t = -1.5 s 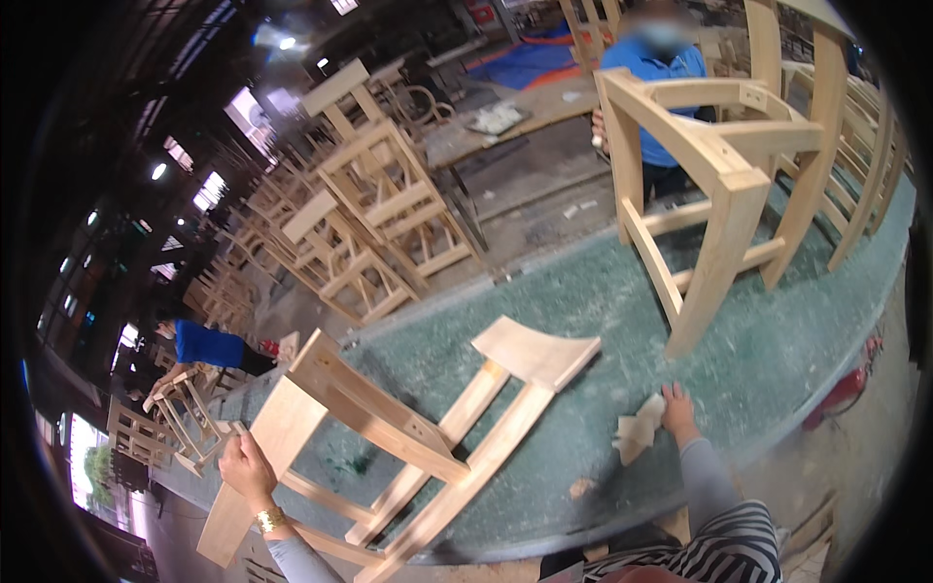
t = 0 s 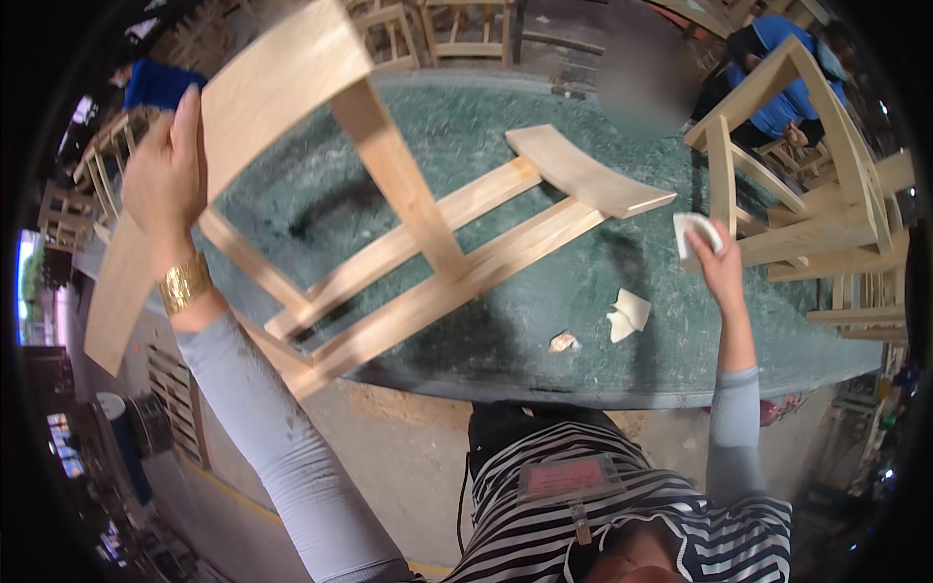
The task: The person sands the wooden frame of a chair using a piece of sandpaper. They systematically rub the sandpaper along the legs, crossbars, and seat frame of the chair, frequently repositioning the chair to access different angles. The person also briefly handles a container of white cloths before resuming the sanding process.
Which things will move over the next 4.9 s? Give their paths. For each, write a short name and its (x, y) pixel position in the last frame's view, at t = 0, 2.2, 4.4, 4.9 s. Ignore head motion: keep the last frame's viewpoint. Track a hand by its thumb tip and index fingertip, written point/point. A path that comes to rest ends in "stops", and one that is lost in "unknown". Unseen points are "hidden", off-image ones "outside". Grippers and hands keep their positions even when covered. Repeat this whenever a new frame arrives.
wooden chair frame: (386, 219) hidden (342, 245) (346, 244)
white folded sandpaper pad: (694, 236) hidden (587, 168) (584, 209)
right hand: (691, 233)/(695, 229) (621, 206)/(624, 191) (598, 173)/(584, 160) (600, 220)/(598, 213)

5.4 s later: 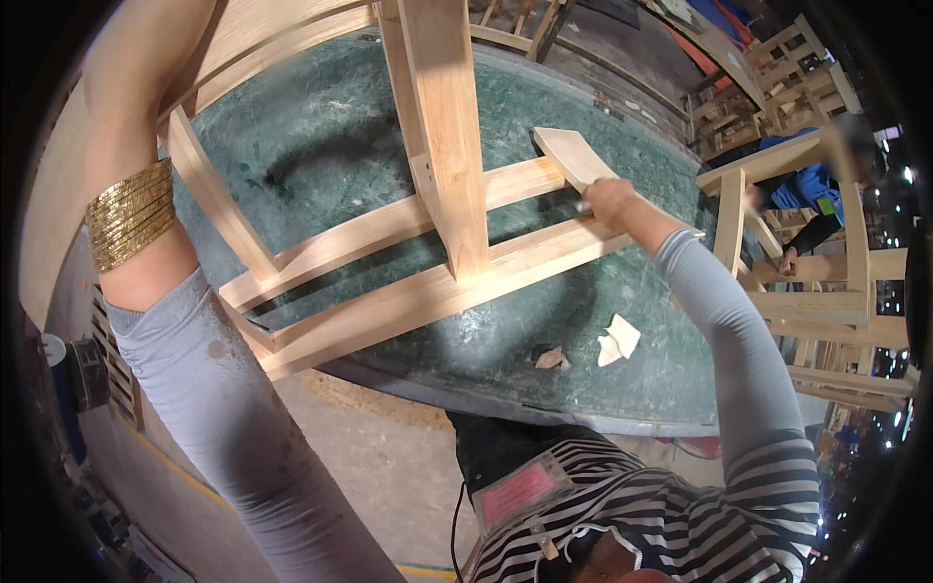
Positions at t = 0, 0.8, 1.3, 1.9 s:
wooden chair frame: (415, 189) (436, 179) stops
white folded sandpaper pad: (585, 208) (590, 230) (643, 276) (660, 252)
right hand: (592, 207)/(591, 202) (607, 241)/(596, 222) (654, 293)/(645, 257) (660, 269)/(672, 239)

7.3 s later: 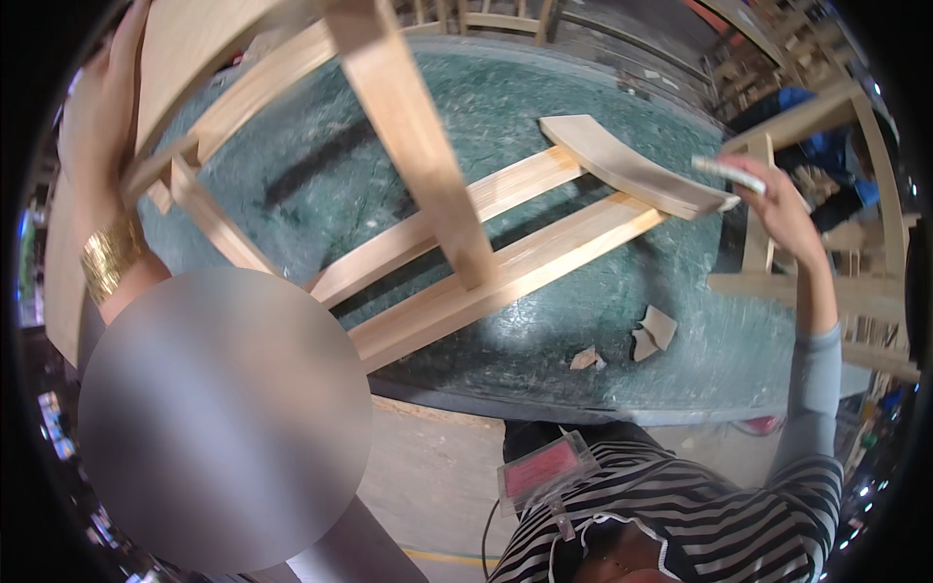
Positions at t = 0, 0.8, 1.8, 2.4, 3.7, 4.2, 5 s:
wooden chair frame: (415, 204) (418, 246) (465, 222) (513, 253) (548, 288) (552, 290) (437, 215)
white folded sandpaper pad: (727, 173) (568, 166) (664, 330) (655, 324) stops
left hand: (147, 29)/(140, 22) (117, 79)/(125, 135) (104, 125)/(117, 142) (104, 265)/(128, 277) (124, 35)/(144, 69) outside (583, 296)/(566, 247)
right hand: (742, 193)/(721, 168) (583, 181)/(569, 172) (646, 345)/(641, 329) (682, 222)/(679, 223) (711, 310)/(707, 306) (719, 308)/(729, 297) (706, 241)/(702, 255)

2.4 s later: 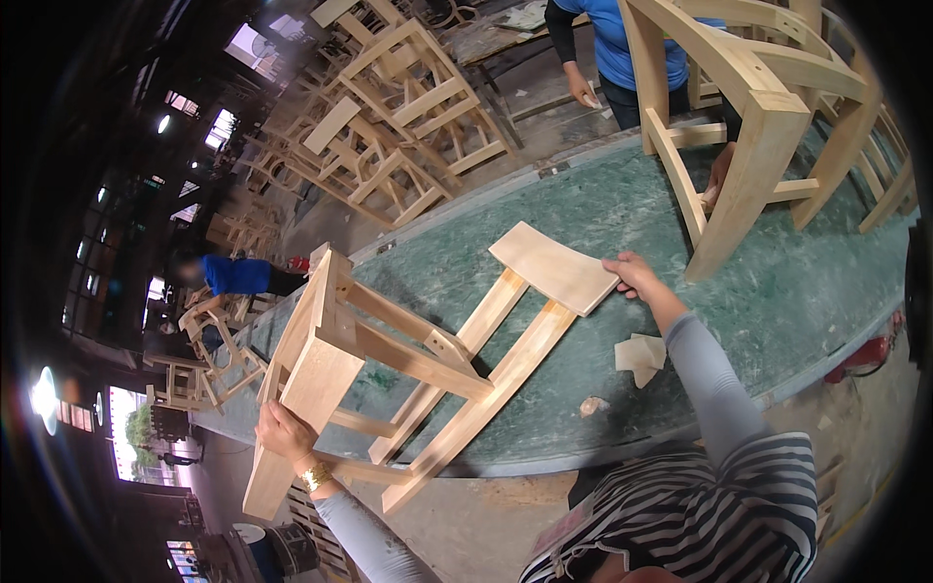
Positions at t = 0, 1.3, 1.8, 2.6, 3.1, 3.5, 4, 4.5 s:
wooden chair frame: (423, 364) (415, 376) (411, 376) (398, 359) (399, 332) (399, 339) (402, 330) (399, 340)
small crumpled brownish sandpaper: (593, 407) (593, 407) (593, 407) (593, 407) (593, 407) (593, 407) (579, 404) (611, 375)
left hand: (270, 400)/(279, 406) (247, 336)/(259, 340) (274, 301)/(282, 311) (494, 368)/(474, 345) (479, 338)/(457, 334) (476, 336)/(454, 337) stops
right hand: (605, 260)/(618, 257) (642, 319)/(651, 315) (646, 313)/(665, 294) (546, 292)/(566, 297) (479, 230)/(506, 235) (639, 296)/(641, 295) (595, 412)/(577, 397) (613, 376)/(610, 368)

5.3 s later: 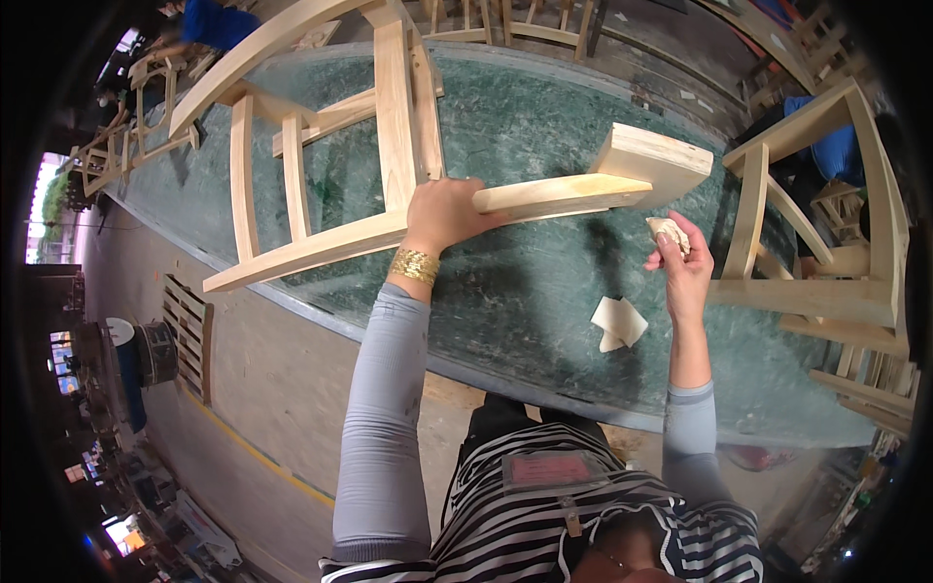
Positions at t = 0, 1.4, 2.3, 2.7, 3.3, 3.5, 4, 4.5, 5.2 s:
wooden chair frame: (401, 175) (408, 170) (408, 165) (408, 167) (407, 165) (408, 167) (410, 160) (406, 161) (410, 152)
small crumpled brownish sandpaper: (668, 235) (643, 200) (640, 199) (633, 194) (623, 190) (614, 190) (642, 196) (660, 200) (661, 202)
right hand: (663, 234)/(668, 212) (639, 202)/(644, 193) (638, 204)/(642, 193) (632, 205)/(633, 193) (625, 202)/(623, 188) (620, 200)/(616, 186) (643, 205)/(643, 191) (658, 201)/(660, 195) (652, 201)/(654, 193)

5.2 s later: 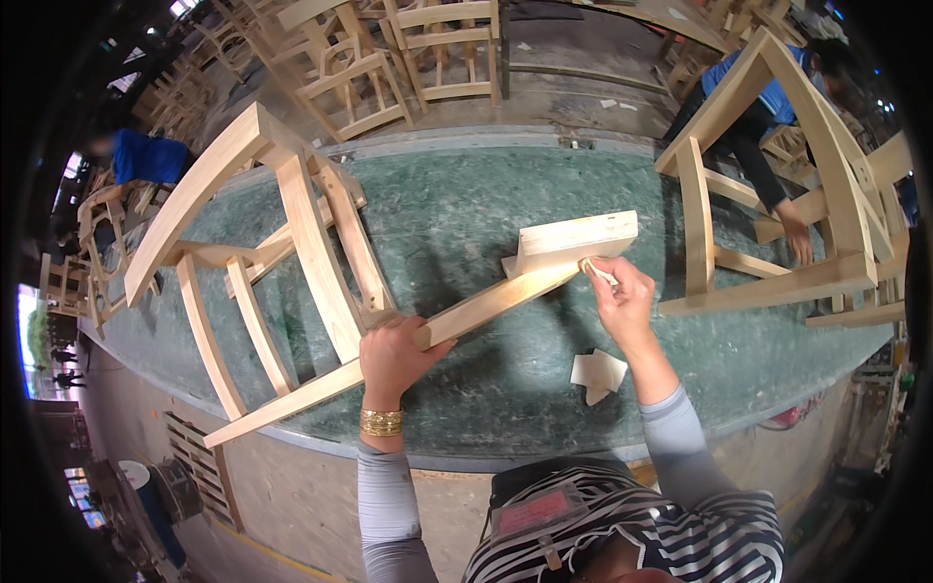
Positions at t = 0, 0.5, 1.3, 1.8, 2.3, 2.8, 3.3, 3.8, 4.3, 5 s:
wooden chair frame: (343, 299) (340, 299) (361, 305) (343, 313) (345, 304) (350, 298) (338, 304) (339, 295) (339, 300) (344, 292)
white folded sandpaper pad: (609, 369) (609, 369) (611, 365) (608, 361) (514, 289) (520, 279) (566, 267) (539, 278) (567, 272) (567, 273)
small crumpled brownish sandpaper: (596, 271) (579, 274) (560, 400) stops
left hand: (450, 342)/(423, 329) (447, 342)/(424, 330) (444, 337)/(416, 328) (446, 334)/(412, 330) (444, 336)/(413, 324) (443, 337)/(408, 325) (449, 336)/(417, 328) (449, 336)/(419, 325) (450, 337)/(407, 326) (437, 336)/(398, 316)
right hand: (588, 272)/(587, 264) (578, 277)/(576, 268) (579, 383)/(586, 360) (582, 384)/(584, 373) (529, 306)/(511, 285) (537, 293)/(522, 270) (587, 281)/(568, 263) (563, 292)/(538, 280) (581, 279)/(563, 265) (578, 280)/(565, 259)

